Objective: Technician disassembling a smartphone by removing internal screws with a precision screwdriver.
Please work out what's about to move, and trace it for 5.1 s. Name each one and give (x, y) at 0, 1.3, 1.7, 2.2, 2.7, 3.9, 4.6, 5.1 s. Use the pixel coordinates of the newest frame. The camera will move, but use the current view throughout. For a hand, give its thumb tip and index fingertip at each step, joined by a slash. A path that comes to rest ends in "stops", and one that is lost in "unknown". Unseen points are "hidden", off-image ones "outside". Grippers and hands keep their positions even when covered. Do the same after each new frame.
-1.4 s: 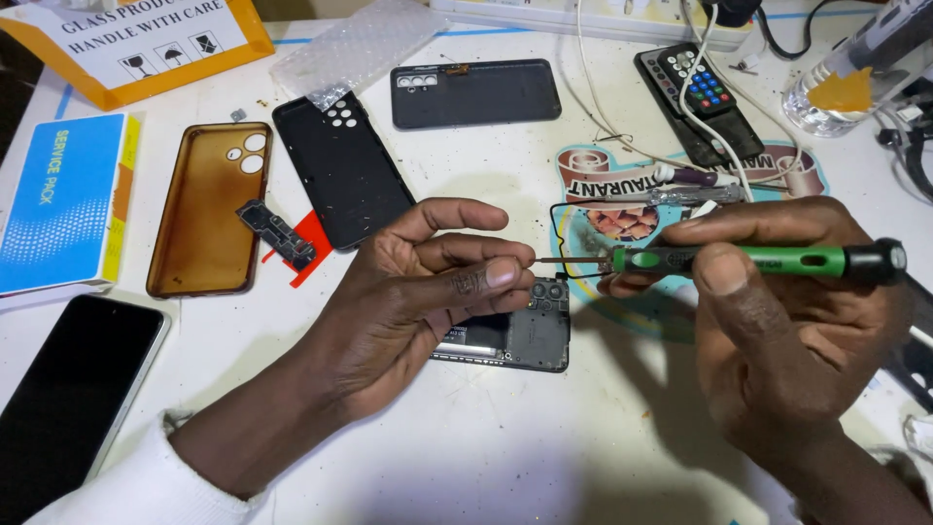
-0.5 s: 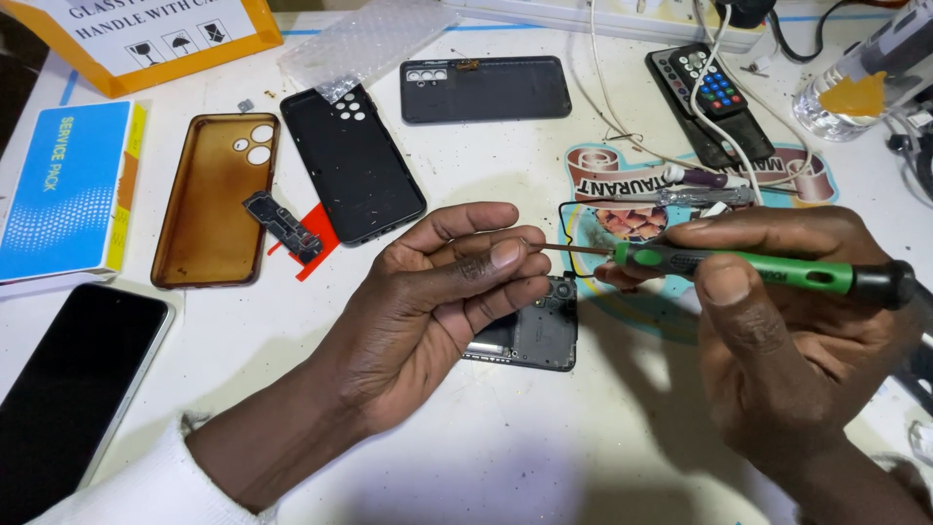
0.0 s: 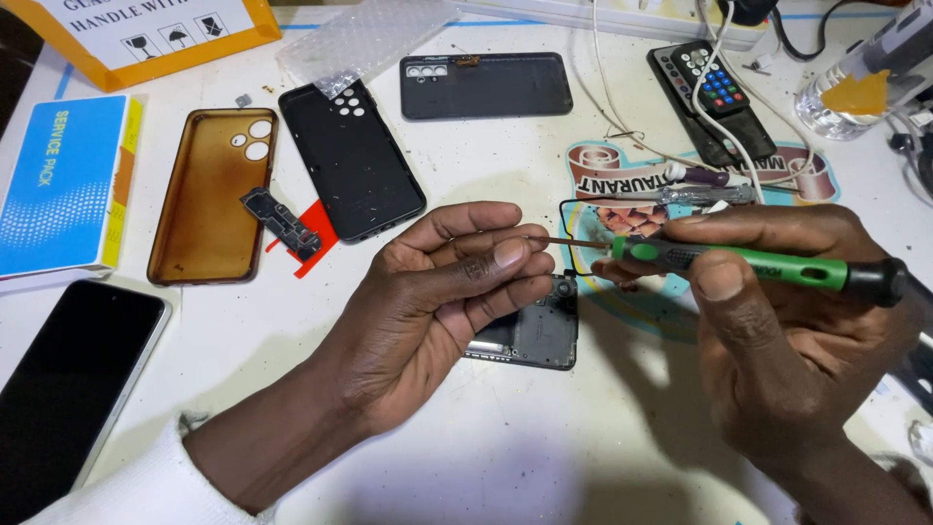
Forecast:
green and black precision screwdriver: (725, 261) (669, 249) (631, 224) (596, 217) hidden (588, 232) (603, 225) (634, 231)
left hand: (512, 260)/(516, 221) (557, 363)/(551, 299) (558, 305)/(573, 282) (567, 287)/(575, 283) (562, 296)/(568, 287) (581, 297)/(569, 311) (575, 292)/(569, 309) (399, 157)/(420, 141)
right hand: (717, 253)/(710, 228) (637, 243)/(638, 255) (591, 249)/(589, 237) (557, 268)/(572, 169) (570, 240)/(625, 209) (582, 266)/(581, 210) (572, 261)/(596, 196) (585, 258)/(608, 226)

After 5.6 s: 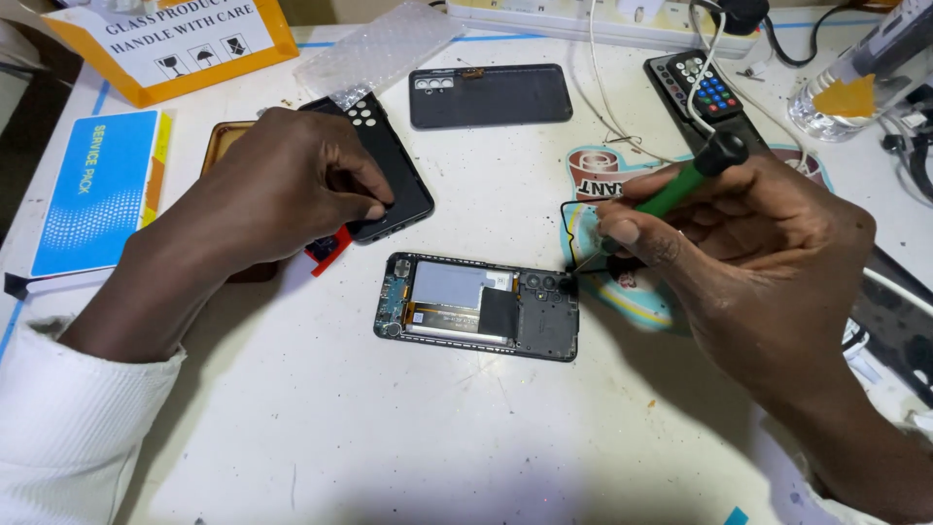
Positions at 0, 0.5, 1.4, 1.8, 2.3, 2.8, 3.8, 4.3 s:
green and black precision screwdriver: (665, 198) (675, 190) (701, 209) (696, 208) (689, 216) (690, 219) (668, 205) (656, 211)
left hand: (375, 210)/(394, 203) (365, 189)/(367, 206) (509, 221)/(512, 197) (515, 227)/(516, 202) (511, 223)/(513, 198) (514, 225)/(520, 198) (570, 335)/(571, 288) (569, 331)/(567, 282)
right hand: (606, 213)/(645, 207) (622, 201)/(658, 192) (676, 200)/(702, 188) (670, 199)/(698, 188) (663, 209)/(701, 194) (664, 209)/(710, 196) (622, 201)/(635, 206) (612, 208)/(628, 212)

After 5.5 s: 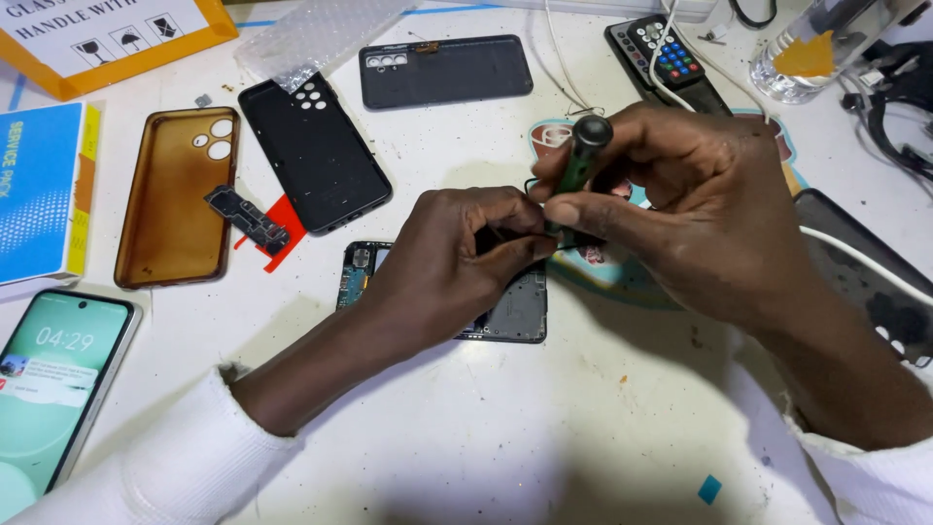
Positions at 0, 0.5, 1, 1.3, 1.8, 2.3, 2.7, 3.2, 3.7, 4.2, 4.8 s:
green and black precision screwdriver: (574, 175) (582, 177) (573, 172) (579, 176) (599, 180) (633, 162) (665, 144) (658, 159) (678, 170) (677, 170) (651, 236)
left hand: (556, 238)/(555, 249) (559, 238)/(565, 244) (547, 245)/(555, 256) (549, 246)/(560, 250) (469, 197)/(488, 181) (328, 197)/(353, 198) (369, 170)/(366, 186) (499, 228)/(507, 208) (493, 218)/(492, 188) (494, 213)/(498, 181) (534, 328)/(543, 319)
right hand: (556, 207)/(573, 167) (533, 228)/(566, 181) (558, 217)/(575, 170) (556, 210)/(579, 176) (558, 214)/(564, 173) (576, 179)/(592, 157) (611, 157)/(628, 124) (643, 156)/(684, 135) (662, 150)/(706, 141) (648, 149)/(705, 143) (596, 245)/(634, 229)

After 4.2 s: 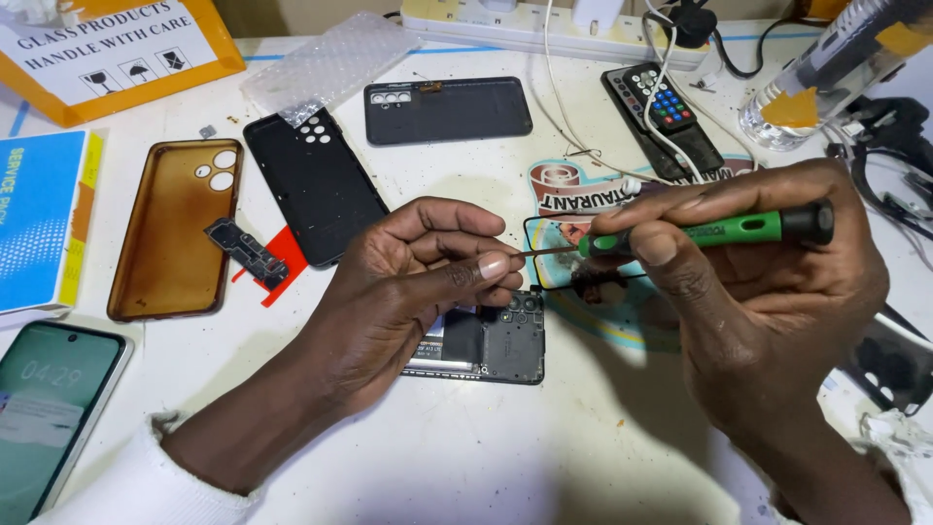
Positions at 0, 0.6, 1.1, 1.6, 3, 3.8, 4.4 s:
green and black precision screwdriver: (676, 238) (650, 298) (610, 309) (588, 330) (580, 345) (594, 348) (578, 340)
left hand: (496, 266)/(499, 231) (532, 378)/(542, 369) (526, 378)/(531, 374) (544, 394)/(552, 366) (534, 378)/(552, 379) (551, 373)/(551, 381) (558, 382)/(538, 382)
right hand: (648, 216)/(703, 214) (597, 304)/(634, 290) (565, 325)/(592, 307) (525, 360)/(577, 317) (533, 372)/(612, 342) (578, 384)/(552, 335) (573, 379)/(568, 334)

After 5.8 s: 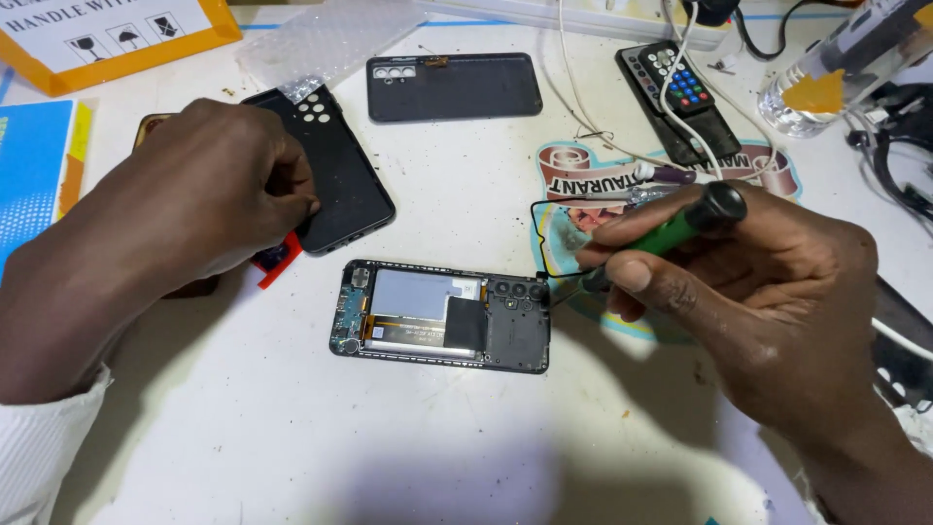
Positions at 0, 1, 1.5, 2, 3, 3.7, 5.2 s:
green and black precision screwdriver: (656, 244) (673, 210) (708, 279) (757, 221) (581, 272) (594, 259) (652, 283)
left hand: (290, 204)/(293, 223) (375, 194)/(367, 200) (487, 243)/(502, 191) (482, 306)/(535, 300) (500, 290)/(537, 286) (493, 288)/(523, 286) (474, 228)/(490, 193)
right hand: (610, 263)/(608, 236) (669, 209)/(673, 206) (669, 277)/(716, 251) (722, 201)/(761, 201) (539, 288)/(576, 299) (536, 278)/(591, 294) (623, 270)/(630, 240)

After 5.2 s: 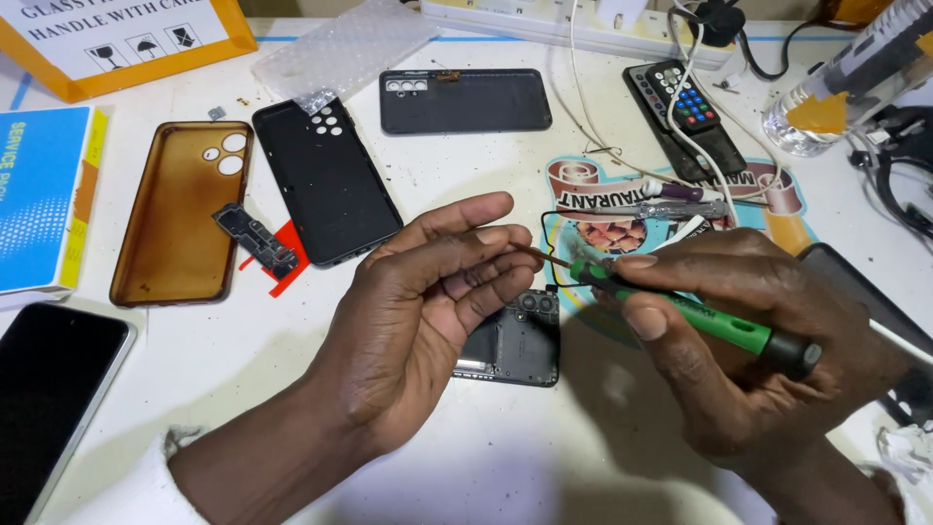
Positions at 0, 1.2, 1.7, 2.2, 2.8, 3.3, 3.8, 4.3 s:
green and black precision screwdriver: (671, 305) (660, 299) (705, 252) (629, 257) (611, 258) (571, 241) (566, 250) (556, 241)
left hand: (492, 245)/(506, 209) (488, 235)/(504, 199) (509, 294)/(529, 285) (499, 299)/(527, 299) (511, 304)/(541, 297) (539, 300)/(548, 292) (536, 304)/(529, 313) (545, 307)/(520, 316)
right hand: (642, 291)/(648, 261) (636, 298)/(645, 267) (683, 243)/(664, 240) (606, 252)/(598, 257) (580, 263)/(580, 266) (540, 262)/(513, 183) (556, 265)/(550, 235) (508, 278)/(564, 239)

